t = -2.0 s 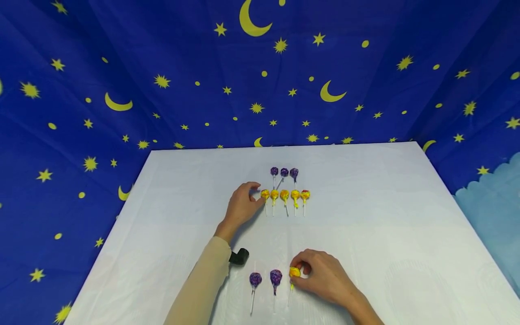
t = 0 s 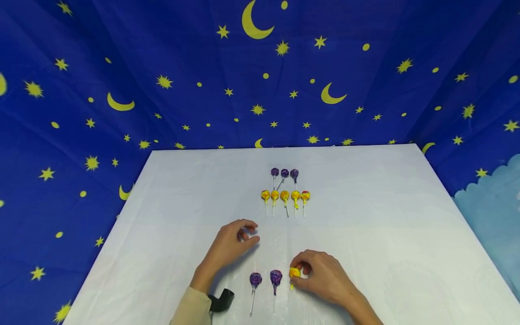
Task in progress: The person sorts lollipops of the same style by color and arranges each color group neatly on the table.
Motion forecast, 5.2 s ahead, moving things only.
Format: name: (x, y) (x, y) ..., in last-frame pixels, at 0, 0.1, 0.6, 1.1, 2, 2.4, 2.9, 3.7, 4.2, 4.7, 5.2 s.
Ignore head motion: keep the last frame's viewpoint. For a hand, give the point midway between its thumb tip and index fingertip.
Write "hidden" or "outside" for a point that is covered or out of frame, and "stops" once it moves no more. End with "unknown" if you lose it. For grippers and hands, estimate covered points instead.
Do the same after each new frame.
yellow lollipop: (294, 274) (294, 274) (294, 274) (295, 273) (294, 274) (293, 274) (294, 272) (295, 268) (300, 260) (303, 250) (307, 242)
left hand: (256, 233) (256, 236) (252, 243) (256, 255) (259, 272) (258, 280) stops
right hand: (290, 276) (289, 276) (290, 276) (290, 276) (290, 276) (289, 276) (289, 274) (291, 269) (296, 260) (299, 251) (304, 243)

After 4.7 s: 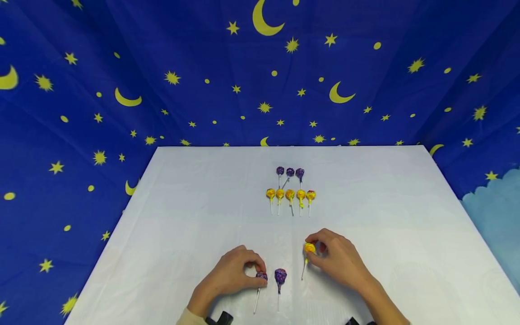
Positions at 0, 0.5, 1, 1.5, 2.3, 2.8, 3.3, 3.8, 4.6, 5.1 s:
yellow lollipop: (309, 250) (313, 242) (315, 241) (321, 231) (328, 217) (326, 209) (322, 200) stops
right hand: (305, 250) (310, 242) (312, 241) (317, 230) (323, 216) (323, 208) (319, 200) (319, 195) (311, 204) (306, 213)

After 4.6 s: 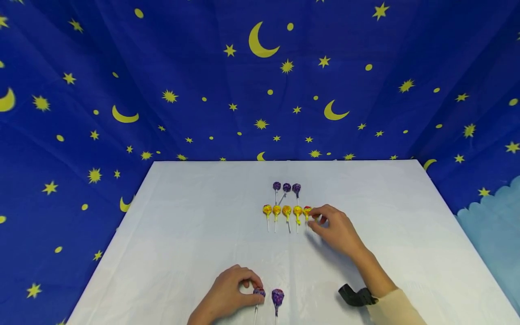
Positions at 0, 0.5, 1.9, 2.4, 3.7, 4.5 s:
purple lollipop: (259, 293) (259, 294) (260, 293) (260, 293) (263, 265) (266, 250)
left hand: (261, 295) (261, 295) (261, 294) (261, 293) (266, 265) (267, 249)
right hand: (307, 219) (303, 229) (273, 287) (272, 296) stops

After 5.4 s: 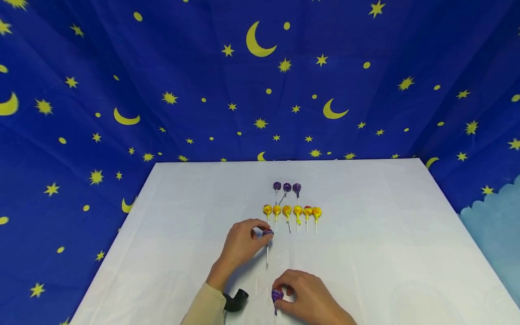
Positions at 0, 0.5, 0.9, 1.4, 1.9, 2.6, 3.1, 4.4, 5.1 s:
purple lollipop: (268, 234) (268, 224) (269, 220) (268, 215) (268, 208) (270, 201) (269, 195) (270, 184) (269, 185)
left hand: (269, 233) (269, 223) (270, 218) (270, 213) (270, 207) (271, 200) (271, 195) (269, 181) (269, 183)

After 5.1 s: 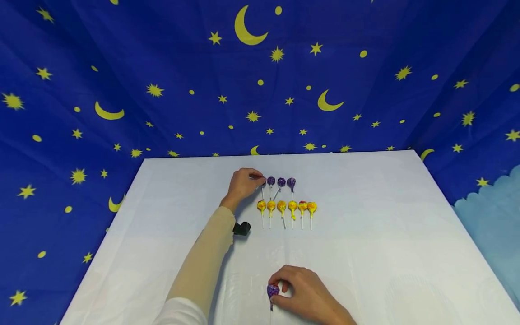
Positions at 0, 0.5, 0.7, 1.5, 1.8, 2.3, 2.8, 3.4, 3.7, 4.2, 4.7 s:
purple lollipop: (272, 292) (273, 291) (273, 292) (272, 288) (274, 285) (278, 277) (285, 263) (292, 246) (293, 243) (294, 238) (294, 233)
right hand: (267, 293) (267, 293) (267, 293) (268, 288) (270, 285) (275, 278) (282, 264) (290, 246) (291, 244) (292, 238) (293, 231)

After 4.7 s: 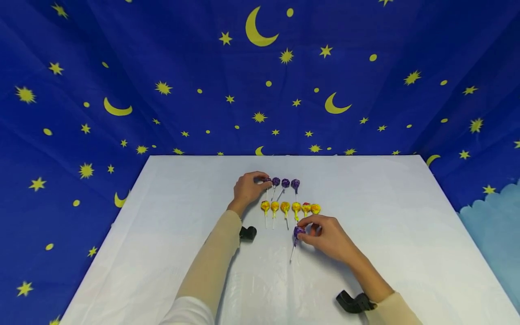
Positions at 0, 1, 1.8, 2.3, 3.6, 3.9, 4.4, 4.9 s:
purple lollipop: (298, 234) (301, 216) (305, 210) (308, 206) (312, 189) (312, 189) (310, 184) (307, 185)
right hand: (297, 232) (299, 215) (304, 208) (306, 203) (311, 186) (311, 186) (309, 182) (307, 180)

